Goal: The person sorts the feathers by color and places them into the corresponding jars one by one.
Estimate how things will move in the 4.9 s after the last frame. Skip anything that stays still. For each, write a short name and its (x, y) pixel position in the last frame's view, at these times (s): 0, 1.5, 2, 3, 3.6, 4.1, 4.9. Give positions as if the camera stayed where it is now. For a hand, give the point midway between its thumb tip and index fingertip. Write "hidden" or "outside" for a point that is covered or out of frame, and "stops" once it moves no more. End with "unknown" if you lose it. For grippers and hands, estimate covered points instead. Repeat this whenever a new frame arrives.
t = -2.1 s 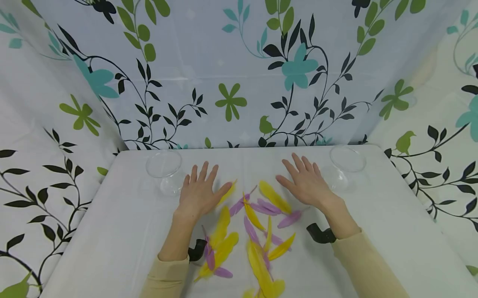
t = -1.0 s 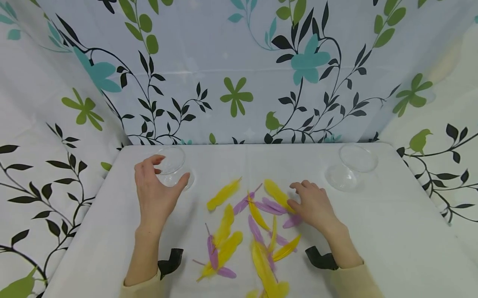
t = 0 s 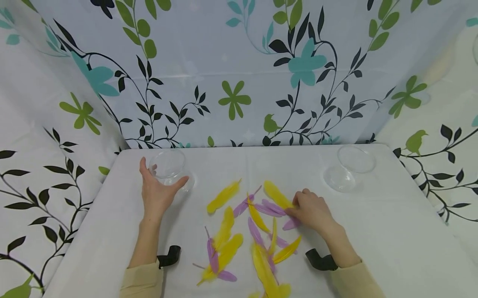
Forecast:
clear glass jar: (172, 171) (185, 197) stops
yellow feather: (277, 195) (278, 194) (267, 182) (181, 198) (188, 207) (189, 198) (189, 197)
purple feather: (291, 224) (291, 224) (290, 216) (298, 217) stops
left hand: (162, 167) (177, 194) stops
right hand: (287, 209) (289, 205) (279, 188) (187, 189) (183, 193) (208, 180) (271, 226)

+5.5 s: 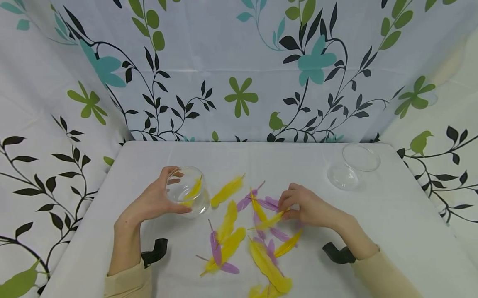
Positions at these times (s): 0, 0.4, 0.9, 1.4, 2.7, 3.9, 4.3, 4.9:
yellow feather: (269, 223) (239, 182) (197, 170) (190, 193) (191, 202) stops
yellow feather: (228, 221) (228, 221) (228, 221) (228, 221) (228, 221) (227, 223) (227, 223) (229, 203)
right hand: (276, 217) (251, 180) (208, 168) (193, 187) (198, 178) (226, 208) (226, 204) (231, 187)

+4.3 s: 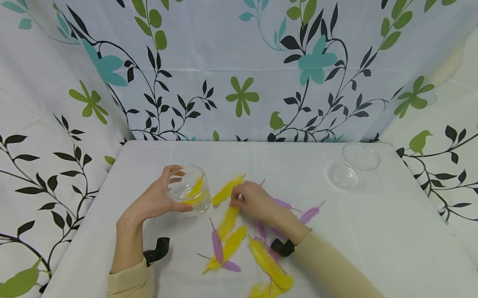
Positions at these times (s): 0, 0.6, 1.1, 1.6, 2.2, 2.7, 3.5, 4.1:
yellow feather: (229, 222) (231, 201) (224, 167) (192, 172) (190, 192) (190, 193) (192, 183) (192, 183)
right hand: (228, 203) (233, 185) (228, 154) (193, 158) (188, 185) (188, 186) (246, 174) (249, 189)

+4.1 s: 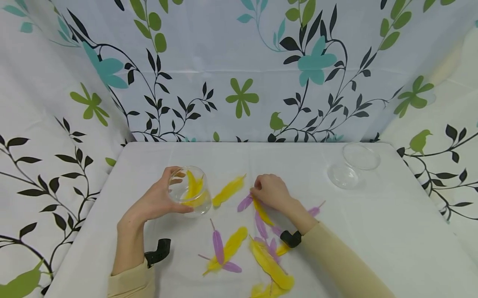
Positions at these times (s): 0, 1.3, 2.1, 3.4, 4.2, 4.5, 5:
yellow feather: (263, 213) (254, 193) (218, 161) (201, 183) stops
right hand: (249, 190) (247, 176) (220, 146) (216, 166) (236, 181) (236, 183) (241, 173)

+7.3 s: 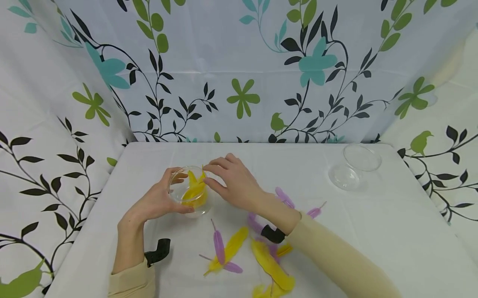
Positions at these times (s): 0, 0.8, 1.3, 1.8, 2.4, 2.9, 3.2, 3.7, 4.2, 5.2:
yellow feather: (270, 264) (273, 267) (273, 254) (253, 221) (212, 165) (193, 172) (191, 187) (192, 189) (195, 184) (197, 184)
yellow feather: (285, 249) (285, 249) (285, 249) (285, 249) (285, 249) (285, 249) (285, 249) (285, 249) (285, 249) (298, 246)
right hand: (200, 177) (248, 242) (245, 243) (242, 205) (221, 156) (199, 164) (192, 177) (192, 182) (226, 187) (298, 246)

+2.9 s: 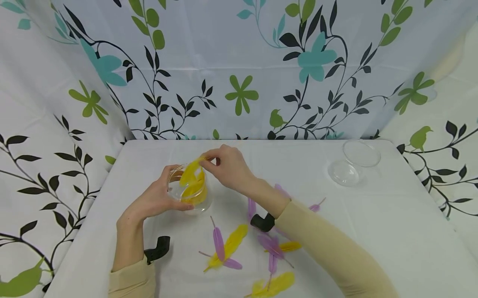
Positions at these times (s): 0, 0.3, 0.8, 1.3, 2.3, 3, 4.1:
yellow feather: (191, 171) (189, 185) (190, 187) (194, 182) (195, 182) hidden (192, 184)
yellow feather: (291, 246) (291, 246) (291, 246) (291, 246) (296, 244) (286, 217) (199, 171)
right hand: (197, 162) (191, 175) (190, 180) (225, 184) (297, 243) (292, 213) (208, 163)

